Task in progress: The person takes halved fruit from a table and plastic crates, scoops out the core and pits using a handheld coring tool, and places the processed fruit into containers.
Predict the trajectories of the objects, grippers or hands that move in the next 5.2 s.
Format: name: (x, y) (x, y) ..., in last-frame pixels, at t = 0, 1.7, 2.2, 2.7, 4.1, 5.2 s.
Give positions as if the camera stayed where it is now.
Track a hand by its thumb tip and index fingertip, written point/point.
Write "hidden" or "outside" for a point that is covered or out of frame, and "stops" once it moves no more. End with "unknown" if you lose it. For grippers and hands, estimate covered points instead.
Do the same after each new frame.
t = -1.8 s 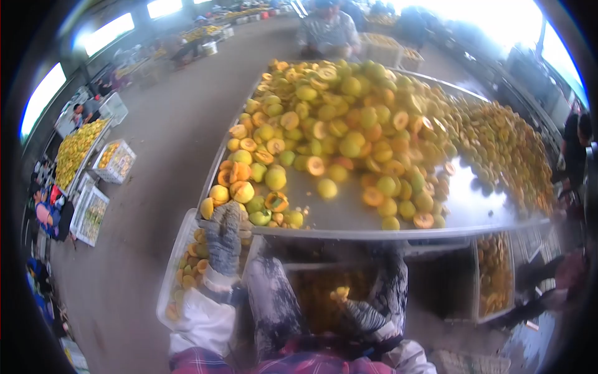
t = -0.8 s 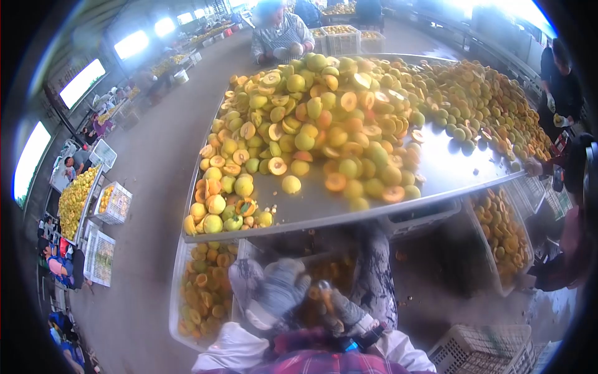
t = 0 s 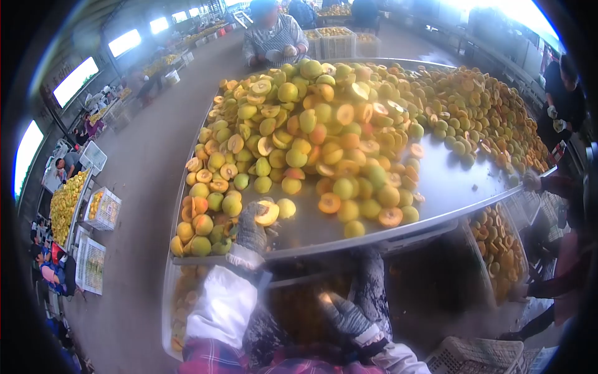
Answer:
handheld coring tool: (325, 300) (329, 316) (321, 322) (310, 337) (309, 313) (302, 311)
orange-fleshed peach half: (266, 213) (319, 303) (318, 308) (314, 323) hidden hidden
pale yellow peach half: (285, 209) (285, 209) (285, 209) (285, 209) (264, 275) (301, 306)
left hand: (264, 204)/(263, 197) (314, 274)/(328, 293) (309, 282)/(329, 298) (300, 295)/(324, 311) (248, 251)/(274, 259) (298, 293)/(306, 297)
right hand: (325, 311)/(321, 300) (327, 325)/(315, 328) (318, 330)/(303, 328) (320, 334)/(308, 342) (309, 322)/(303, 311) (301, 319)/(297, 313)

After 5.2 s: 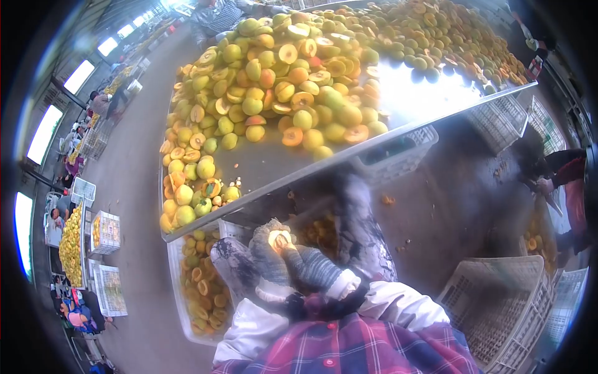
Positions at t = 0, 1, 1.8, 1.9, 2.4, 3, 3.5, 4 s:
handheld coring tool: (286, 248) (296, 239) (291, 247) (293, 249) (295, 253) (302, 246) (296, 251) (292, 253)
pale yellow peach half: (280, 240) (291, 234) (293, 245) (294, 246) (297, 246) (305, 234) (299, 244) (299, 249)
left hand: (270, 224)/(279, 227) (276, 214)/(293, 215) (273, 237)/(285, 228) (274, 239)/(285, 230) (277, 226)/(298, 230) (304, 204)/(307, 217) (272, 213)/(298, 225) (291, 209)/(304, 235)
right hand: (285, 255)/(282, 252) (295, 240)/(291, 247) (295, 252)/(285, 253) (295, 251)/(283, 254) (295, 248)/(291, 254) (297, 257)/(291, 244) (299, 259)/(292, 266) (286, 284)/(279, 249)

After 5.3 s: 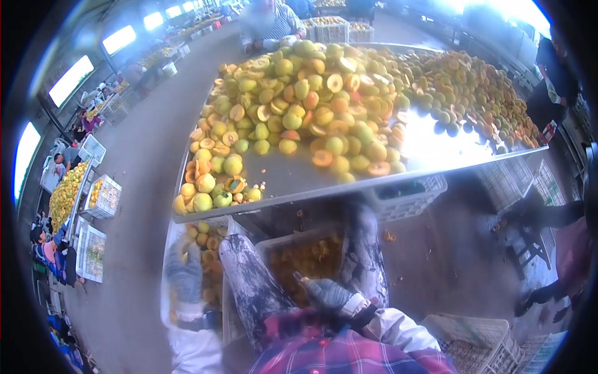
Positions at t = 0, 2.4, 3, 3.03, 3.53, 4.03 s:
handheld coring tool: (301, 279) (330, 255) (309, 261) (309, 261) (318, 263) (325, 256)
yellow peach half: (288, 147) (309, 245) (302, 254) (302, 254) (310, 256) (318, 248)
left hand: (192, 245)/(186, 239) (301, 236)/(297, 223) (290, 243)/(296, 238) (288, 243)/(295, 239) (298, 236)/(307, 236) (320, 227)/(328, 235)
right hand: (304, 291)/(295, 277) (321, 287)/(325, 254) (307, 277)/(309, 257) (308, 276)/(309, 256) (317, 266)/(306, 276) (325, 257)/(315, 270)

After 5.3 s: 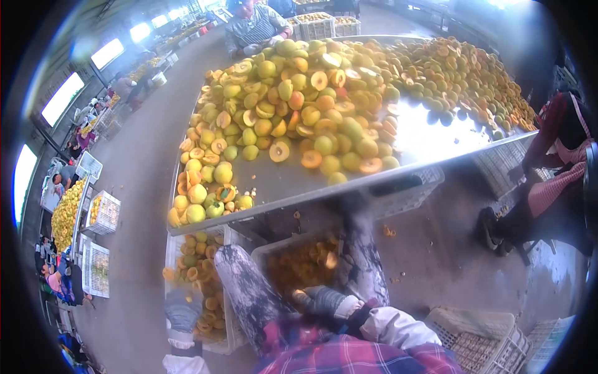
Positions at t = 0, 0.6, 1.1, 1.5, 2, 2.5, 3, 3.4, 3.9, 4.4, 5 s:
handheld coring tool: (299, 295) (303, 271) (307, 251) (287, 257) (295, 260) (303, 259) (312, 242) (307, 266) (305, 268) (307, 262) (309, 256)
yellow peach half: (279, 151) (278, 186) (277, 225) (276, 251) (289, 259) (297, 253) (304, 251) (292, 263) (299, 262) (304, 252) (307, 246)
left hand: (190, 279)/(182, 272) (298, 154)/(289, 144) (259, 208)/(280, 208) (281, 243)/(277, 233) (282, 252)/(275, 247) (307, 247)/(305, 238) (319, 242)/(304, 230) (292, 248)/(283, 242) (293, 247)/(282, 244) (300, 240)/(295, 236) (307, 241)/(307, 235)
right hand: (295, 297)/(299, 305) (318, 260)/(312, 265) (312, 258)/(303, 251) (290, 268)/(286, 259) (296, 260)/(292, 272) (300, 271)/(301, 261) (315, 251)/(313, 240) (313, 278)/(307, 266) (301, 287)/(307, 272) (304, 278)/(307, 264) (307, 282)/(308, 254)

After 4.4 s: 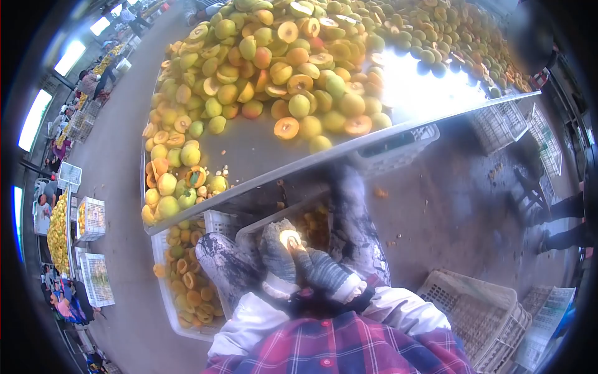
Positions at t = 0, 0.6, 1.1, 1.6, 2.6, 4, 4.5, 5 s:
handheld coring tool: (295, 246) (297, 239) (295, 250) (296, 249) (292, 244) (290, 251) (282, 248) (279, 239)
yellow peach half: (290, 239) (292, 230) (290, 241) (290, 249) (284, 238) (297, 251) (294, 245) (287, 235)
left hand: (284, 225)/(276, 221) (292, 224)/(290, 216) (276, 228)/(277, 226) (275, 228)/(274, 225) (268, 213)/(277, 223) (268, 238)/(285, 235) (288, 227)/(295, 220) (265, 208)/(286, 217)
right hand: (294, 266)/(295, 247) (297, 270)/(295, 236) (294, 276)/(288, 250) (295, 269)/(296, 252) (295, 255)/(290, 254) (287, 260)/(279, 259) (288, 276)/(281, 243) (292, 247)/(283, 242)

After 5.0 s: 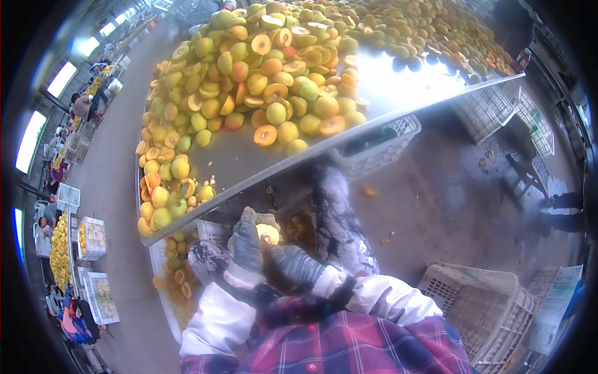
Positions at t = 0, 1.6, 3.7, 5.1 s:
handheld coring tool: (266, 242) (266, 270) hidden (231, 254)
yellow peach half: (267, 234) (268, 263) (296, 210) (242, 277)
left hand: (244, 209)/(266, 217) (249, 227)/(277, 251) (150, 282)/(148, 277) (220, 317)/(209, 316)
right hand: (280, 249)/(271, 245) (278, 276)/(265, 280) (284, 210)/(285, 198) (232, 271)/(238, 263)

